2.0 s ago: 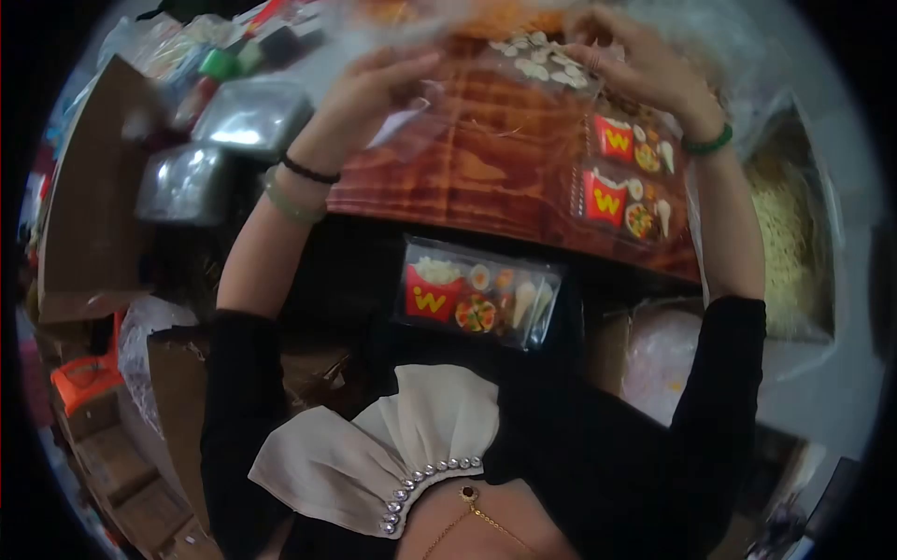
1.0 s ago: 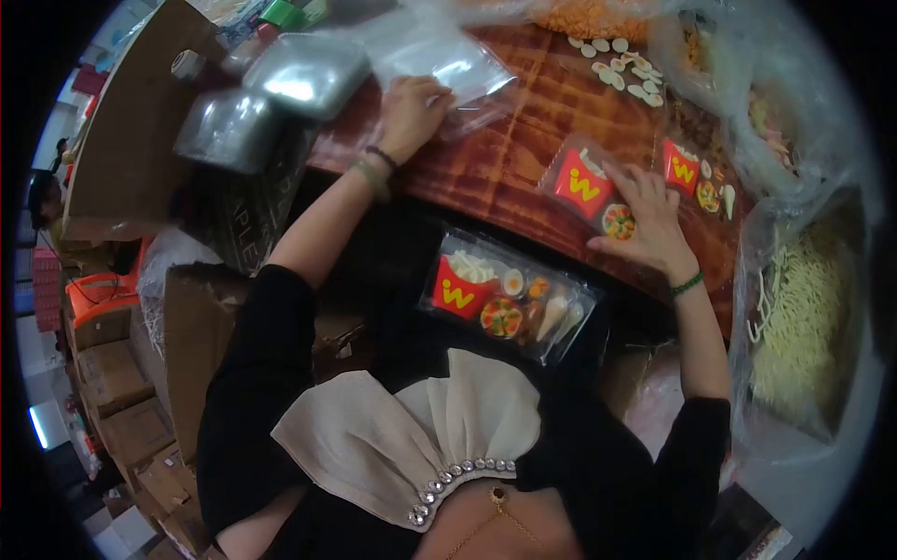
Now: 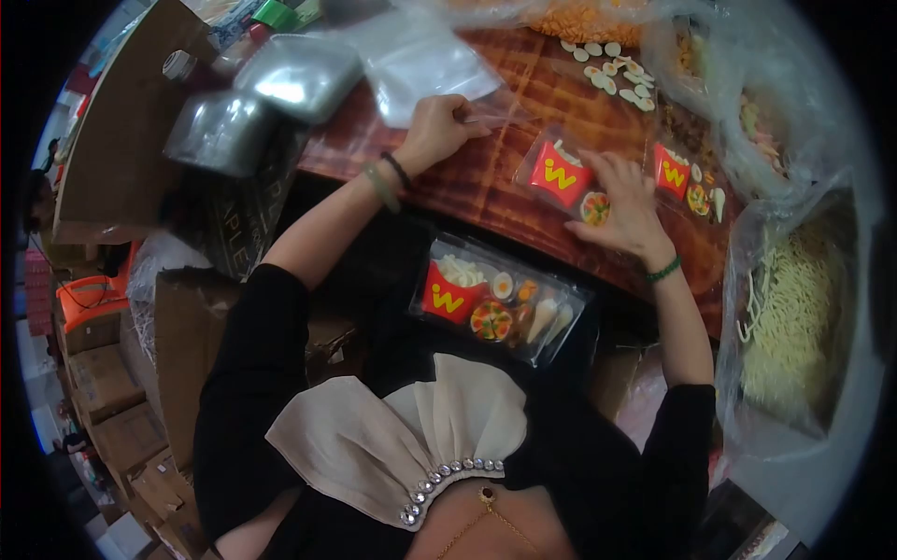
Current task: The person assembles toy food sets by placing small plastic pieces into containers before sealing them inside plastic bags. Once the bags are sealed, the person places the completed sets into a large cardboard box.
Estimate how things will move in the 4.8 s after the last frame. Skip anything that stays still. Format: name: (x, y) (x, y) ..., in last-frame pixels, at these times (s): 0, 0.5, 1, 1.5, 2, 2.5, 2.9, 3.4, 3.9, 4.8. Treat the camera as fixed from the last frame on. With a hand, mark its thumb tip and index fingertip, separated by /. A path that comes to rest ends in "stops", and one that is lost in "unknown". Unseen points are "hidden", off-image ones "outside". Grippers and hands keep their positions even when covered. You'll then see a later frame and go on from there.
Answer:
toy food set in clear tray: (583, 192) (557, 182) (543, 167) (528, 155) (543, 175) (521, 227) (498, 275) (497, 289) (505, 295) (518, 263)
clear plastic bag: (442, 81) (446, 88) (455, 91) (457, 103) (535, 168) (517, 211) (500, 251) (498, 274) (506, 292) (514, 260)
left hand: (483, 123)/(471, 115) (491, 116)/(481, 115) (494, 143)/(499, 135) (507, 169)/(506, 161) (530, 171)/(548, 153) (608, 219)/(642, 195) (485, 167)/(499, 168) (502, 185)/(518, 183) (484, 226)/(489, 226) (498, 433)/(556, 427)
right hand: (579, 226)/(588, 154) (560, 215)/(556, 144) (549, 197)/(539, 122) (524, 185)/(541, 120) (597, 223)/(588, 192) (621, 186)/(621, 174) (558, 177)/(561, 181) (516, 169)/(513, 159) (571, 252)/(571, 229) (564, 292)/(538, 263)

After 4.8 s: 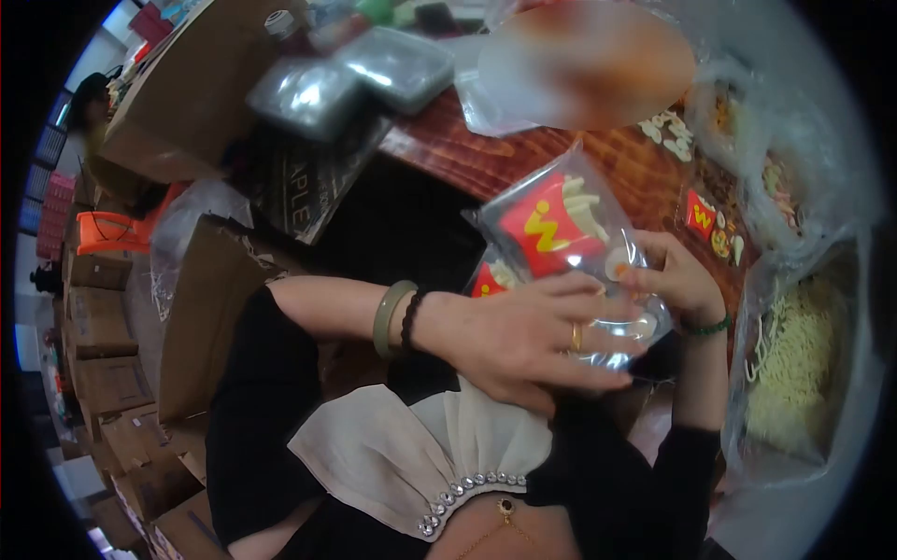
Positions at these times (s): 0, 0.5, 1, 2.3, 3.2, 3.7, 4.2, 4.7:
toy food set in clear tray: (577, 259) (527, 310) stops
toy food set in clear tray: (713, 227) (713, 227) (713, 227) (714, 232) (713, 230) (688, 237) (656, 212) (653, 209)
clear plastic bag: (575, 256) (527, 308) stops
clear plastic lid: hidden (393, 64) (393, 83) (678, 203) (731, 215) (700, 221) (665, 197) (662, 195)
left hand: (555, 399)/(620, 380) (495, 219)/(500, 191) (392, 111)/(387, 85) (663, 184)/(668, 190) (700, 185)/(698, 192) (536, 115)/(536, 98) (542, 132)/(533, 119) (565, 116)/(540, 101)
right hand: (623, 276)/(600, 255) (439, 90)/(451, 78) (391, 80)/(409, 81) (686, 251)/(707, 186) (714, 255)/(727, 193) (681, 259)/(694, 199) (638, 224)/(660, 174) (637, 224)/(658, 173)

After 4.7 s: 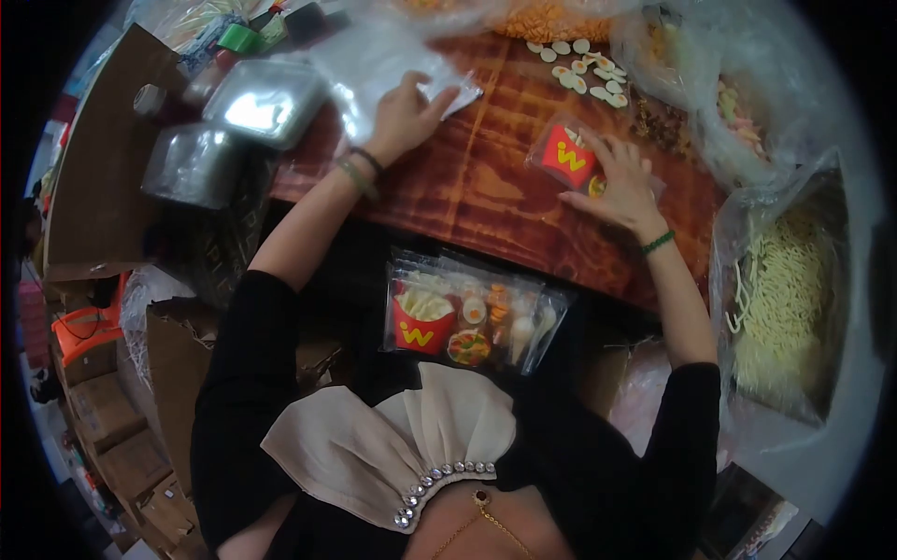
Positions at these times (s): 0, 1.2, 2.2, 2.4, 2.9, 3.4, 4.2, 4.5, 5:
toy food set in clear tray: (591, 168) (551, 171) (527, 180) (520, 356) (467, 326) (466, 320) (456, 348) (493, 447) (449, 355)
clear plastic bag: (404, 81) (431, 106) (527, 173) (536, 262) (473, 298) (476, 289) (461, 335) (516, 394) (451, 345)
clear plastic lid: (590, 165) (551, 168) (527, 168) (531, 299) (476, 312) (474, 308) (463, 332) (525, 374) (452, 344)
left hand: (455, 96)/(426, 84) (496, 148)/(498, 140) (612, 234)/(621, 221) (529, 143)/(559, 119) (447, 200)/(467, 194) (429, 213)/(452, 200) (439, 302)/(451, 260) (481, 423)/(516, 429) (423, 354)/(420, 300)
right hand: (569, 199)/(586, 132) (534, 194)/(547, 114) (592, 194)/(611, 169) (620, 189)/(624, 192) (448, 200)/(446, 189) (662, 116)/(643, 116) (539, 291)/(547, 287) (665, 290)/(564, 330) (485, 346)/(507, 266)

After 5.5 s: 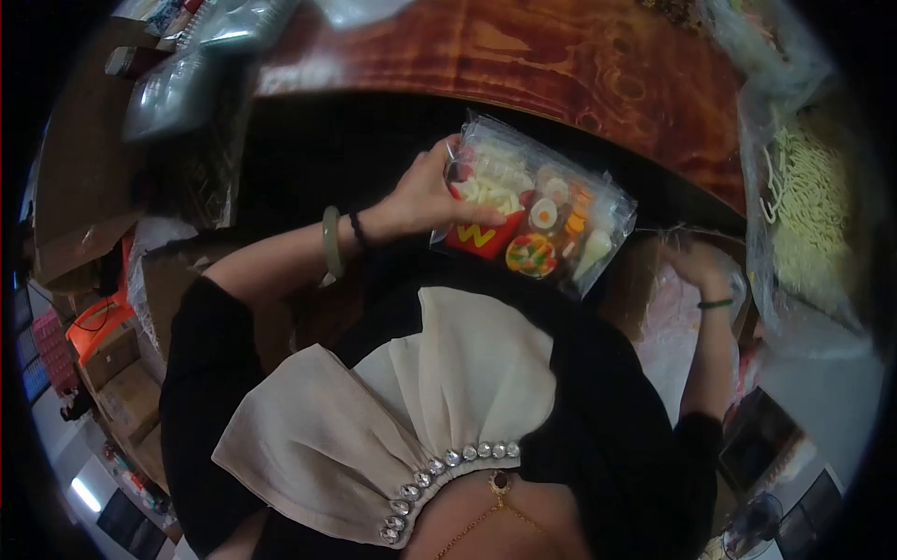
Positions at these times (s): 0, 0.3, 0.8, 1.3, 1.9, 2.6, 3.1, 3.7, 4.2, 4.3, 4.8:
toy food set in clear tray: (530, 224) (536, 226) (511, 238) (502, 199) (357, 129) (313, 336) (333, 302) (354, 298) stops
stack of bagged toy food sets: (535, 210) (542, 213) (516, 223) (500, 184) (341, 138) (316, 332) (334, 301) (357, 298) stops
clear plastic bag: (530, 221) (536, 223) (511, 235) (502, 199) (357, 129) (313, 336) (333, 302) (354, 298) stops
clear plastic lid: (530, 224) (536, 226) (511, 238) (502, 199) (357, 129) (313, 336) (333, 302) (354, 298) stops
left hand: (498, 221)/(464, 142) (511, 221)/(471, 143) (473, 238)/(430, 159) (473, 216)/(403, 131) (235, 170)/(269, 144) (301, 343)/(296, 331) (319, 308)/(327, 306) (326, 331)/(343, 329) (336, 324)/(352, 333) (326, 324)/(340, 336) (186, 292)/(159, 293)
right hand: (671, 242)/(682, 237) (630, 184)/(627, 167) (682, 209)/(687, 194) (515, 199)/(483, 155) (236, 110)/(259, 93) (179, 180)/(168, 162) (178, 188)/(166, 167) (169, 211)/(159, 189) (168, 204)/(161, 179) (167, 197)/(160, 172) (165, 199)/(154, 174)

